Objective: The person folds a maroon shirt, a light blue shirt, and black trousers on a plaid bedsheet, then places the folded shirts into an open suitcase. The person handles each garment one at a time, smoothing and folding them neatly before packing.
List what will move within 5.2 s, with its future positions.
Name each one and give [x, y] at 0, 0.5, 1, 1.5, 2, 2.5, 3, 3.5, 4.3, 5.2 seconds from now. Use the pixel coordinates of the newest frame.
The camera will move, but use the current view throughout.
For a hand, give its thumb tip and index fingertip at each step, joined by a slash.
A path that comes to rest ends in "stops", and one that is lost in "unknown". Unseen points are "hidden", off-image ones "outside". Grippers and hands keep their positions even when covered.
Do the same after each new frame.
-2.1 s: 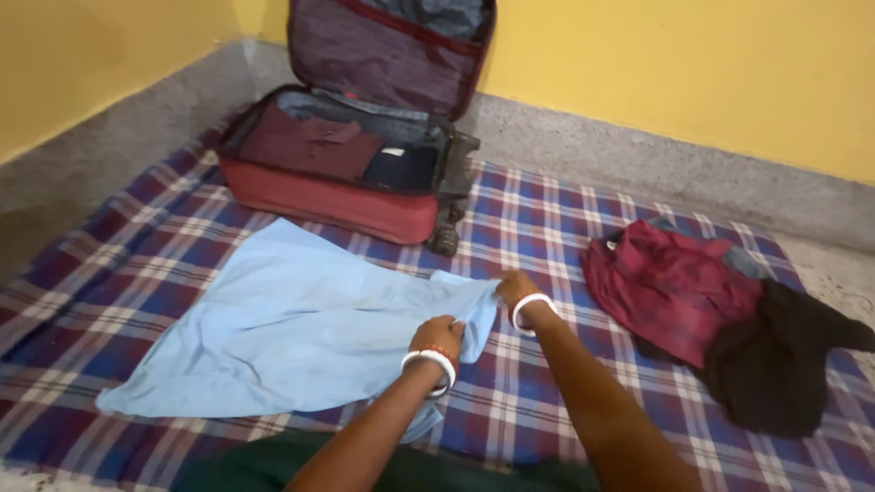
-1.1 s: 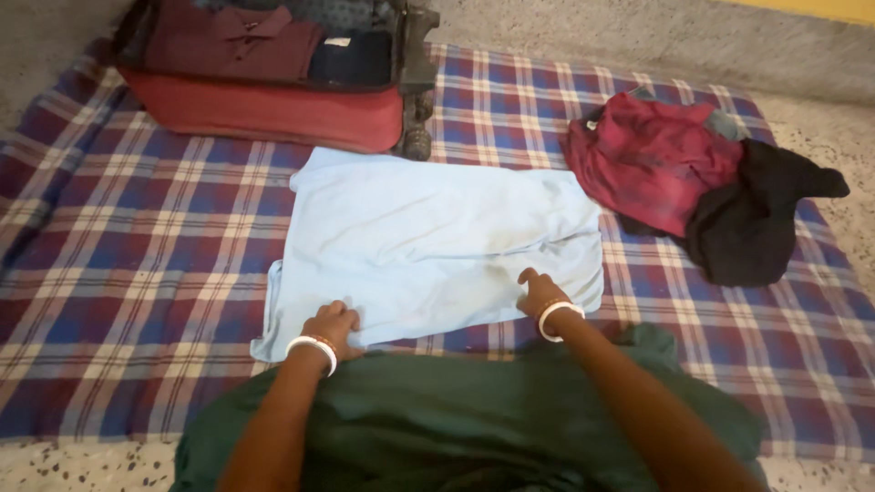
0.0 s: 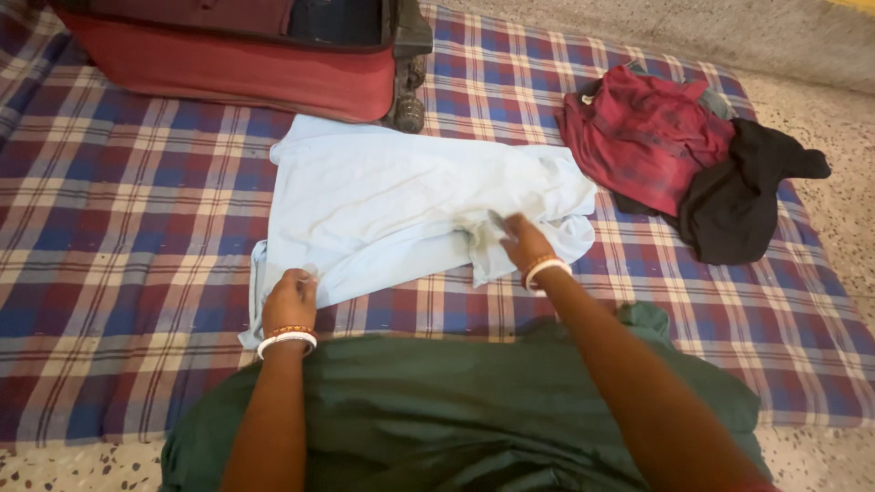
light blue T-shirt: [417, 205] [428, 202] [435, 224] [439, 233] [462, 197] [456, 219] [469, 156] [497, 102] [445, 211] [442, 219]
left hand: [314, 278]/[304, 275] [323, 297]/[322, 283] [321, 313]/[321, 303] [318, 313]/[323, 305] [288, 256]/[288, 243] [282, 297]/[291, 281] [263, 104]/[265, 103] [236, 113]/[255, 101] [310, 295]/[312, 286] [263, 308]/[262, 305]
right hand: [498, 238]/[504, 220] [514, 247]/[519, 241] [600, 265]/[587, 261] [553, 322]/[550, 299] [652, 219]/[647, 206] [611, 314]/[606, 295] [643, 134]/[655, 111] [729, 118]/[717, 107] [555, 297]/[553, 284] [565, 318]/[549, 309]

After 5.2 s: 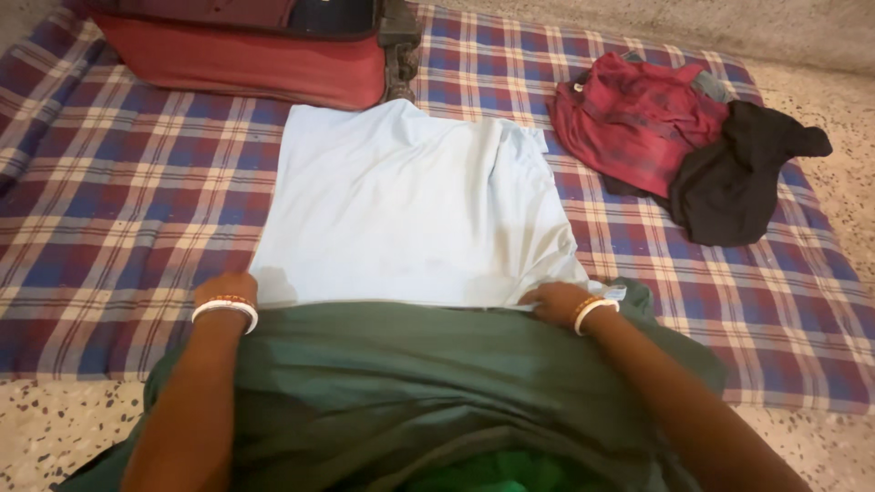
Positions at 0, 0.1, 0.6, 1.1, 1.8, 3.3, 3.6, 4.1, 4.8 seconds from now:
left hand: [241, 295]/[243, 293] [251, 298]/[250, 296] [438, 280]/[432, 259] [464, 298]/[454, 259] [472, 294]/[458, 254] [471, 187]/[458, 163] [469, 181]/[458, 158] [459, 176]/[437, 141] [458, 176]/[437, 142]
right hand: [537, 309]/[524, 302] [533, 312]/[520, 304] [569, 272]/[571, 258] [564, 267]/[575, 251] [589, 235]/[594, 240] [573, 179]/[577, 180] [540, 144]/[543, 145] [537, 191]/[532, 186] [537, 171]/[542, 172]

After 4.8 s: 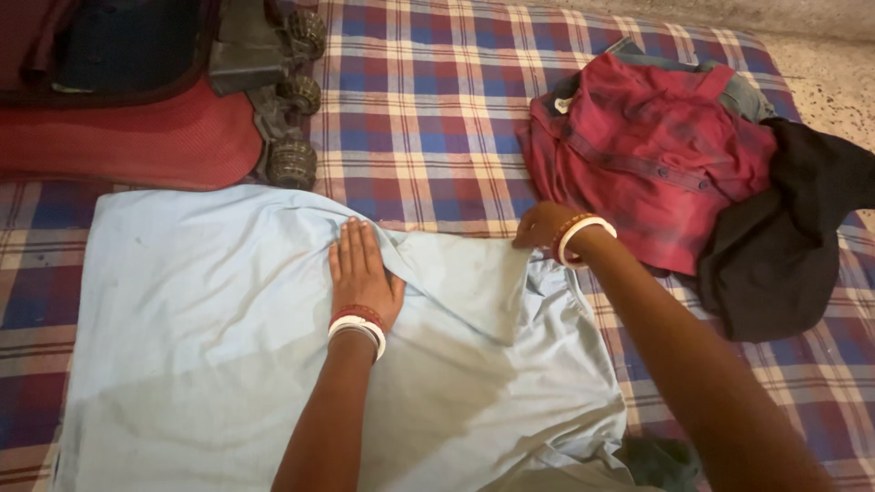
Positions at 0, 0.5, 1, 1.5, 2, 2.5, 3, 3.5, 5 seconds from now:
light blue T-shirt: [321, 355] [339, 334] [338, 337] [334, 341] [330, 336] [344, 341] [329, 338] [336, 361] [345, 343]
left hand: [400, 272]/[361, 223] [401, 266]/[370, 222] [403, 265]/[377, 224] [403, 270]/[379, 231] [407, 265]/[382, 228] [463, 326]/[445, 280] [497, 462]/[487, 401] outside/[458, 441] outside/[548, 476]
right hand: [518, 244]/[524, 239] [496, 146]/[516, 111] [527, 205]/[531, 185] [529, 184]/[543, 176] [520, 273]/[542, 239] [600, 303]/[618, 308] [606, 374]/[621, 363] [558, 469]/[569, 422] [632, 394]/[639, 392]

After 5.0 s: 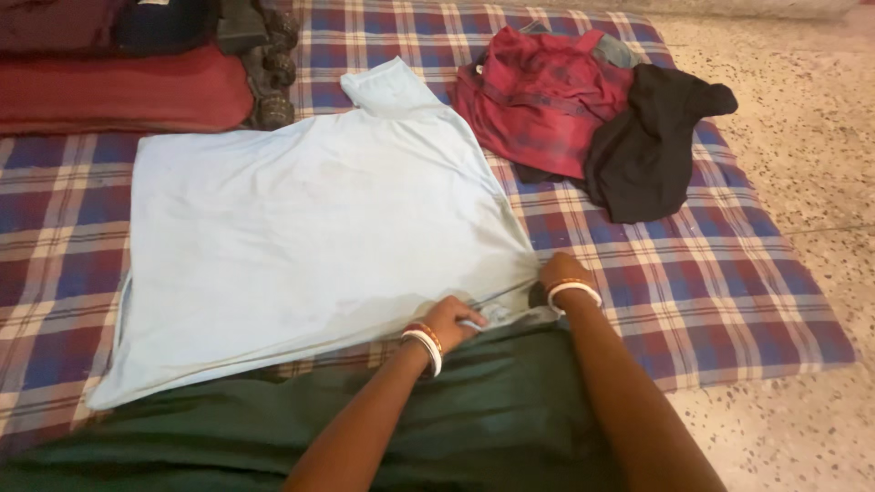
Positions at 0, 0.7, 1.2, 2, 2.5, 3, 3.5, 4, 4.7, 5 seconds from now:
light blue T-shirt: [325, 239] [325, 238] [332, 239] [328, 220] [314, 215] [318, 219] [317, 220] [322, 223] [314, 217] [317, 217]
left hand: [474, 331]/[479, 321] [437, 325]/[441, 298] [312, 350]/[319, 335] [245, 269]/[251, 259] [399, 294]/[391, 258] [401, 298]/[391, 262] [398, 289]/[388, 252] [400, 288]/[386, 249] [398, 288]/[382, 248] [380, 300]/[372, 263]
right hand: [541, 268]/[549, 271] [492, 314]/[488, 294] [504, 291]/[505, 263] [472, 173]/[463, 161] [504, 257]/[511, 242] [522, 248]/[527, 239] [457, 187]/[456, 179] [427, 184]/[427, 172] [461, 250]/[481, 225] [466, 251]/[483, 225]

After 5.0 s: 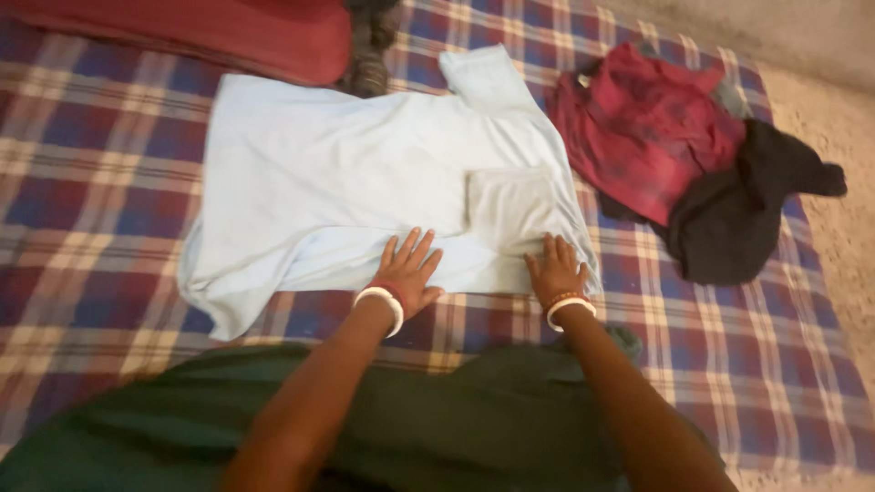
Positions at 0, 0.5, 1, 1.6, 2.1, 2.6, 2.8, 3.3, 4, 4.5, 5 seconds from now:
light blue T-shirt: [390, 191] [399, 198] [378, 195] [386, 207] [391, 194] [390, 192] [392, 200] [400, 228] [385, 226] [387, 225] [399, 222]
left hand: [439, 291]/[437, 252] [207, 283]/[234, 258] [216, 283]/[235, 268] [224, 258]/[217, 253] [234, 272]/[249, 250] [219, 267]/[224, 266] [208, 276]/[215, 276] [221, 303]/[227, 298] [434, 315]/[437, 287] [437, 322]/[431, 277] [440, 331]/[434, 282]
right hand: [527, 259]/[549, 237] [361, 290]/[348, 273] [286, 266]/[277, 269] [352, 278]/[340, 256] [451, 285]/[448, 271] [489, 292]/[480, 282] [490, 296]/[481, 288] [489, 322]/[481, 310] [578, 292]/[582, 286] [574, 290]/[581, 292] [596, 311]/[613, 312]

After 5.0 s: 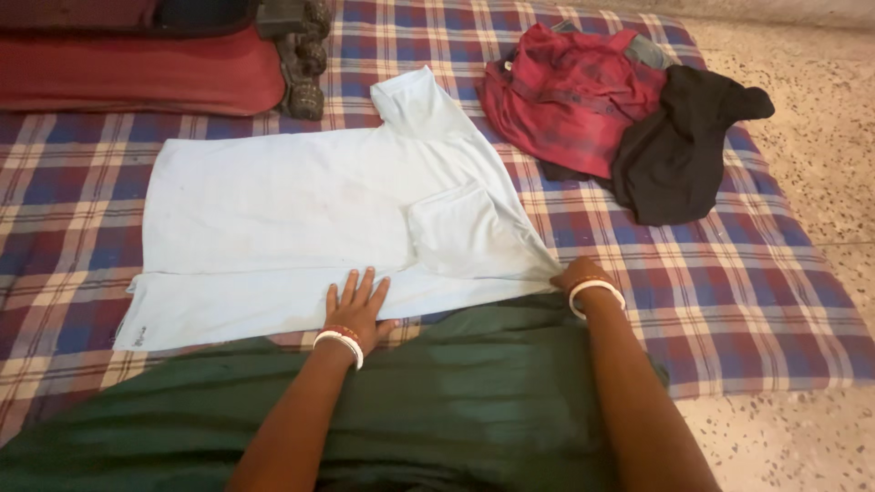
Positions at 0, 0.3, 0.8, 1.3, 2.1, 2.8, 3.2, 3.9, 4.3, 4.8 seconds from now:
light blue T-shirt: [342, 225] [340, 230] [349, 245] [350, 248] [350, 253] [344, 248] [349, 244] [351, 265] [349, 264] [347, 272]
left hand: [396, 321]/[384, 276] [401, 312]/[384, 274] [365, 249]/[358, 230] [351, 148]/[345, 136] [357, 141]/[351, 132] [355, 142]/[351, 136] [353, 140]/[351, 136] [364, 215]/[364, 213] [400, 175]/[392, 169] [423, 162]/[416, 163]
right hand: [551, 277]/[569, 275] [532, 265]/[549, 246] [491, 206]/[496, 190] [481, 132]/[481, 138] [483, 122]/[481, 121] [476, 133]/[480, 121] [483, 127]/[483, 123] [507, 203]/[507, 200] [492, 158]/[494, 155] [473, 161]/[473, 151]

